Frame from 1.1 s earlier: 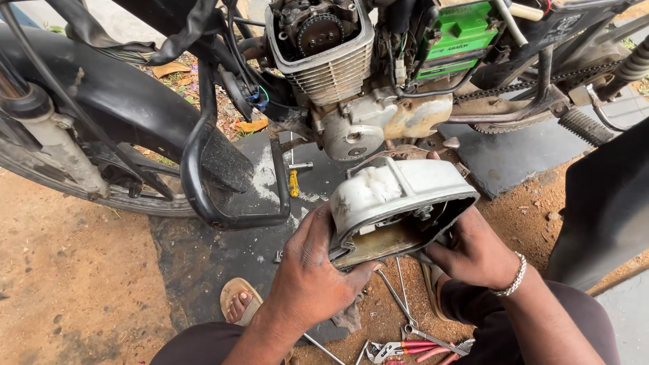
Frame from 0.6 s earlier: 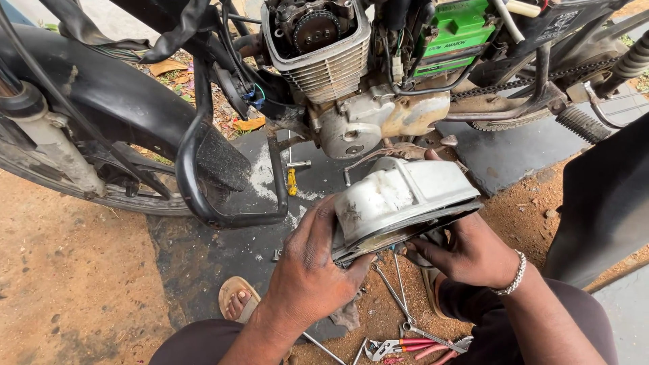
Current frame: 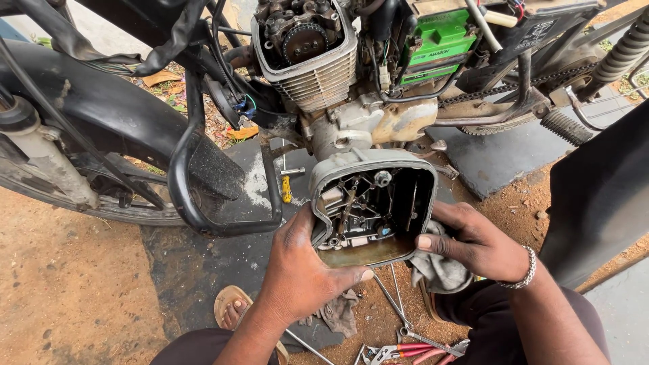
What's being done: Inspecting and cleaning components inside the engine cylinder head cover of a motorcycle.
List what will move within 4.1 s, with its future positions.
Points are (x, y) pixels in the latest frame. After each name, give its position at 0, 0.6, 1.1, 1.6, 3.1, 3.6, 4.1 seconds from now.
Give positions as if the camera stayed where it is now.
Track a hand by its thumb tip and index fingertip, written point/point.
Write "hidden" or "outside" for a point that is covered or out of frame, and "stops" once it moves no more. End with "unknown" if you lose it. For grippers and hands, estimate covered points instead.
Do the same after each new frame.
metal cylinder head cover: (372, 208) (384, 232) (370, 261) (374, 245) hidden hidden (295, 216)
grey cleaning rag: (438, 266) (455, 255) (434, 276) (434, 274) (395, 283) stops
small white tube: hidden hidden hidden hidden hidden (350, 211) (360, 178)
left hand: (370, 272)/(341, 207) (377, 292)/(331, 223) (330, 202)/(357, 208) (305, 192)/(348, 179) unknown
right hand: (419, 247)/(406, 225) (439, 191)/(416, 186) (409, 206)/(395, 219) (411, 200)/(394, 208) (356, 233)/(353, 227) (356, 217)/(363, 207) (383, 180)/(379, 165)

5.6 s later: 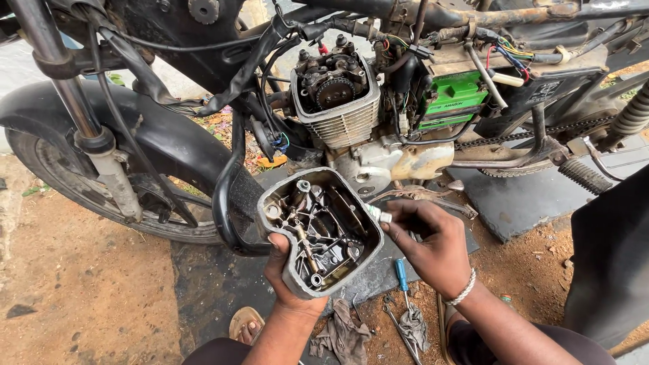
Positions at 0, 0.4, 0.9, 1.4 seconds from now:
small white tube: (378, 214) (375, 212) (377, 215) (395, 243)
left hand: (273, 237)/(310, 208) (275, 239)/(312, 209) (268, 235)/(306, 200) (272, 224)/(324, 204)
right hand: (386, 228)/(390, 207) (388, 221)/(388, 214) (396, 228)/(394, 226) (392, 219)/(379, 231)

